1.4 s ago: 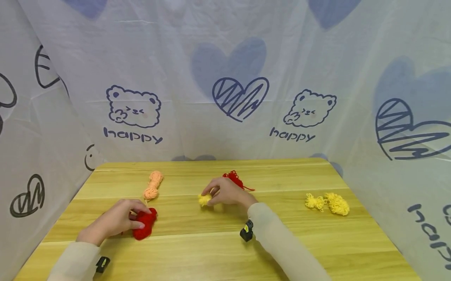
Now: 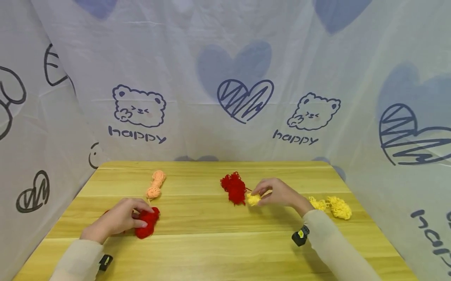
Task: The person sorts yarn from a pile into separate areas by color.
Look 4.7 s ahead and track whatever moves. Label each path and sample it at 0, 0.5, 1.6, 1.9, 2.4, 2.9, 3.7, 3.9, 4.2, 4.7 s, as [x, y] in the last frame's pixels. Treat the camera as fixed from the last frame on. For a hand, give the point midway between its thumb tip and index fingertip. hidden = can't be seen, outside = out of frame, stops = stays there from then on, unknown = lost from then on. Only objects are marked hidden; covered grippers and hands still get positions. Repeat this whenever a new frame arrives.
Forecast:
small yellow yarn bundle: [253, 199] [269, 202] [291, 203] [295, 203] [301, 204] [305, 204] stops
right hand: [250, 197] [265, 199] [286, 201] [290, 201] [296, 202] [299, 202] [291, 189] [285, 187] [280, 187] [278, 187]

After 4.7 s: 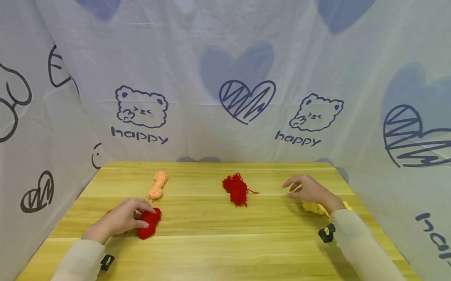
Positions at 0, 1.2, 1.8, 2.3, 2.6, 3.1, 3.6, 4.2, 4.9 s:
tangled red yarn bundle with loose end: [236, 190] [236, 190] [236, 190] [236, 190] [236, 190] [236, 190] [238, 190] [226, 191] [204, 197]
left hand: [156, 217] [159, 209] [188, 198] [215, 192] [227, 191] [238, 189] [233, 190] [219, 189] [197, 197]
right hand: [280, 189] [283, 189] [280, 186] [278, 187] [274, 185] [266, 187] [259, 188] [248, 190] [244, 191]

